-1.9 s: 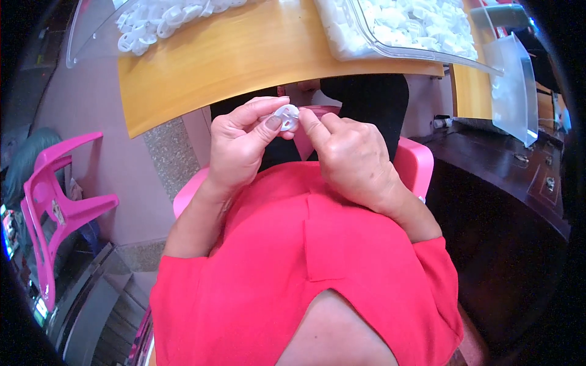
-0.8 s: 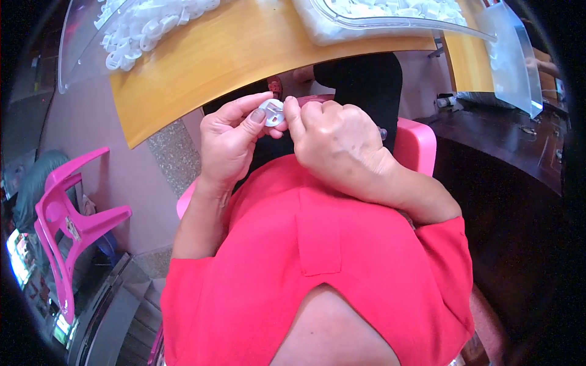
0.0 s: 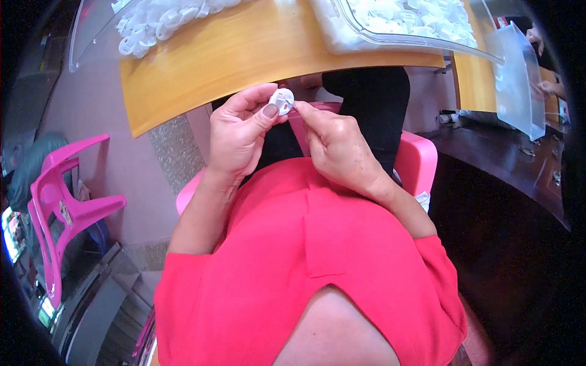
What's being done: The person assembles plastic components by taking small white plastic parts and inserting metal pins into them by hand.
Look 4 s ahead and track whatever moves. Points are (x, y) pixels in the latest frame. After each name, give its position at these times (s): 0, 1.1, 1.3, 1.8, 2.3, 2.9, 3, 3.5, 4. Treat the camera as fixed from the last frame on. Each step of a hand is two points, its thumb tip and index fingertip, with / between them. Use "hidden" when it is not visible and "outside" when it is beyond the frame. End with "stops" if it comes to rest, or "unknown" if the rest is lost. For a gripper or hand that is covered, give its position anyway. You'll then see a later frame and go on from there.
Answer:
round white plastic part: (282, 101) (288, 115) (290, 111) (292, 113) (289, 120) (289, 116) (292, 117) (235, 51) outside
thin metal hand tool: (292, 105) hidden hidden (301, 120) (298, 125) (301, 117) (302, 120) (331, 113) (335, 110)
left hand: (271, 107)/(273, 87) (288, 119)/(289, 105) (282, 111)/(287, 100) (276, 107)/(290, 99) (279, 112)/(291, 106) (279, 111)/(290, 103) (282, 114)/(293, 107) (217, 54)/(223, 36) outside
right hand: (311, 127)/(301, 109) (313, 136)/(318, 122) (320, 134)/(318, 116) (332, 141)/(317, 114) (326, 145)/(322, 127) (321, 141)/(321, 129) (324, 144)/(323, 131) (351, 130)/(348, 125) (354, 126)/(352, 121)

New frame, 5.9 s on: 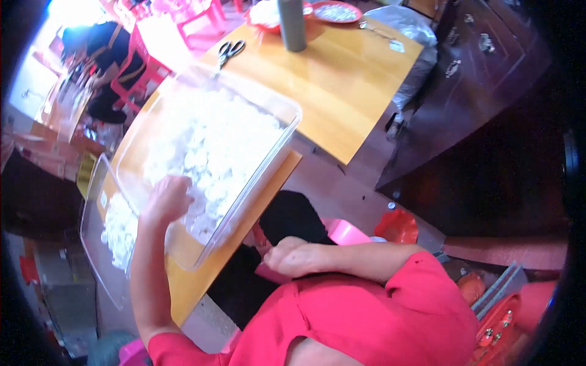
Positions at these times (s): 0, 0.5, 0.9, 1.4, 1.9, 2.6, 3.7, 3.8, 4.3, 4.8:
round white plastic part: hidden hidden hidden (187, 167) (184, 283) (224, 283) (227, 284) (225, 281) (213, 287) (213, 293)
thin metal hand tool: hidden hidden hidden hidden (262, 255) hidden (223, 263) (225, 262) (225, 276) (226, 289)
left hand: (194, 197)/(192, 188) (193, 180)/(192, 174) (199, 187)/(208, 167) (187, 175)/(190, 163) (184, 290)/(180, 281) (224, 286)/(223, 275) (234, 292)/(221, 279) (231, 290)/(217, 276) (206, 295)/(206, 277) (206, 297)/(206, 280)
right hand: (296, 263)/(295, 261) (280, 259)/(282, 258) (280, 258)/(282, 259) (281, 255)/(283, 256) (275, 259)/(273, 259) (231, 284)/(224, 279) (231, 282)/(232, 281) (227, 280)/(228, 278) (238, 285)/(228, 279) (245, 294)/(224, 287)

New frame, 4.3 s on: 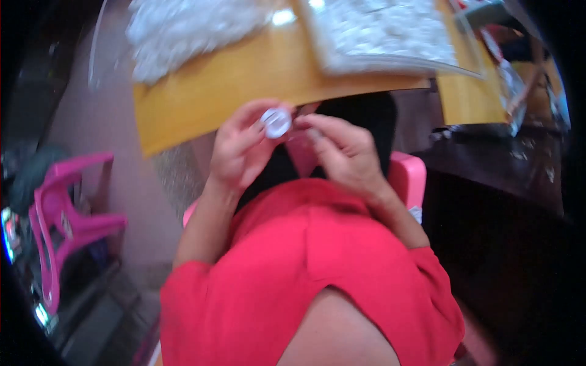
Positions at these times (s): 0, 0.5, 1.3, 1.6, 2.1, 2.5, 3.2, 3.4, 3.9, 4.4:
round white plastic part: (276, 122) (273, 128) (273, 125) (277, 129) (280, 130) (282, 125) (293, 134) (289, 136) (280, 128) (282, 129)
thin metal hand tool: (294, 118) (286, 134) (293, 132) (292, 137) (291, 132) (296, 129) (303, 137) (297, 135) (291, 127) (290, 129)
left hand: (259, 126)/(273, 103) (259, 129)/(273, 107) (268, 138)/(271, 110) (272, 141)/(276, 114) (277, 142)/(281, 117) (270, 132)/(278, 110) (287, 145)/(291, 122) (286, 147)/(289, 125) (271, 133)/(279, 113) (273, 135)/(280, 115)
right hand: (310, 138)/(299, 124) (306, 153)/(291, 129) (301, 142)/(292, 120) (305, 151)/(293, 124) (309, 150)/(294, 126) (320, 151)/(303, 124) (321, 158)/(311, 128) (319, 157)/(309, 132) (320, 153)/(308, 131) (308, 150)/(305, 129)

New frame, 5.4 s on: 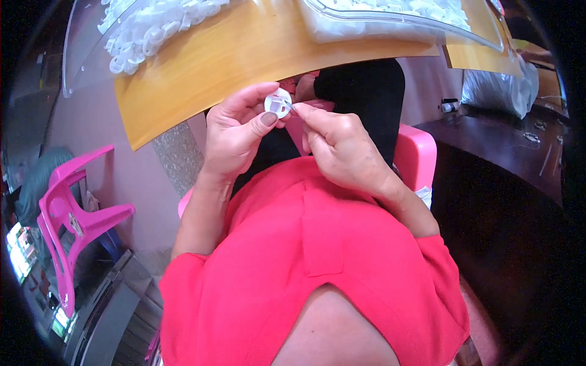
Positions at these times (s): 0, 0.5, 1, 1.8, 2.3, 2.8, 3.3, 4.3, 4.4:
round white plastic part: (277, 103) (277, 103) (283, 112) (286, 111) (286, 116) (290, 126) (287, 120) (294, 121) (294, 121)
thin metal hand tool: (289, 107) (288, 109) (296, 108) (309, 107) (298, 122) (297, 130) (304, 111) (303, 126) (303, 127)
left hand: (274, 116)/(276, 86) (276, 118)/(275, 86) (286, 123)/(285, 97) (274, 113)/(287, 94) (276, 117)/(290, 98) (280, 121)/(296, 108) (271, 111)/(295, 101) (277, 116)/(296, 103) (278, 116)/(297, 104)
right hand: (311, 127)/(294, 112) (308, 135)/(296, 111) (311, 134)/(313, 114) (345, 130)/(322, 98) (330, 140)/(316, 113) (321, 146)/(330, 136) (337, 135)/(323, 107) (333, 146)/(322, 120) (333, 145)/(322, 120)

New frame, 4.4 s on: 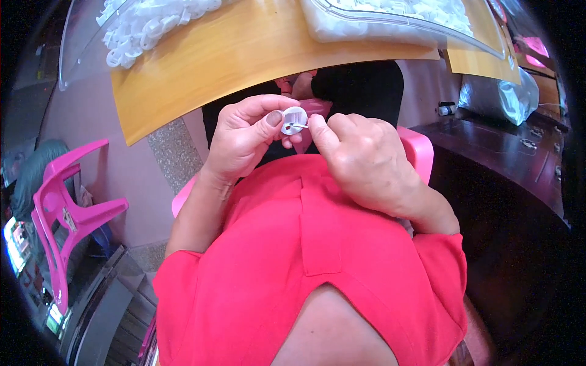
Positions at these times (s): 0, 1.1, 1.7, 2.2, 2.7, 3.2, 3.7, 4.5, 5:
round white plastic part: hidden hidden hidden hidden outside (206, 111) (292, 116) (277, 115) (263, 106)
thin metal hand tool: (301, 126) (328, 106) (325, 111) (321, 110) (315, 110) (307, 109) (305, 95) (291, 89) (285, 110)
left hand: (277, 115)/(296, 103) (266, 104)/(291, 95) unknown
right hand: (332, 146)/(321, 120) (355, 122)/(342, 108) (338, 128)/(338, 125) (327, 132)/(325, 129) (322, 139)/(320, 136) (318, 131)/(314, 127) (301, 116)/(289, 115) (291, 112)/(284, 102) (303, 128)/(293, 104)

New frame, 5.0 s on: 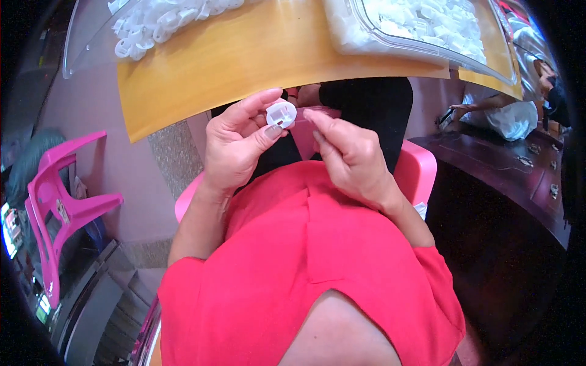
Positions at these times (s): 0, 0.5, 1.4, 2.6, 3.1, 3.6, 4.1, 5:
thin metal hand tool: (302, 120) (291, 120) (293, 114) (292, 113) (295, 122) (291, 112) (292, 120) (285, 110)
left hand: (280, 132)/(278, 93) (278, 128)/(276, 95) (280, 125)/(280, 98) (277, 122)/(279, 98) (281, 131)/(285, 109) (269, 119)/(275, 97) (276, 124)/(279, 105) (270, 117)/(271, 90)
right hand: (319, 139)/(312, 115) (313, 144)/(301, 116) (312, 134)/(299, 116) (313, 138)/(305, 109) (329, 143)/(316, 128) (322, 137)/(312, 122) (315, 138)/(316, 128) (299, 135)/(291, 121)

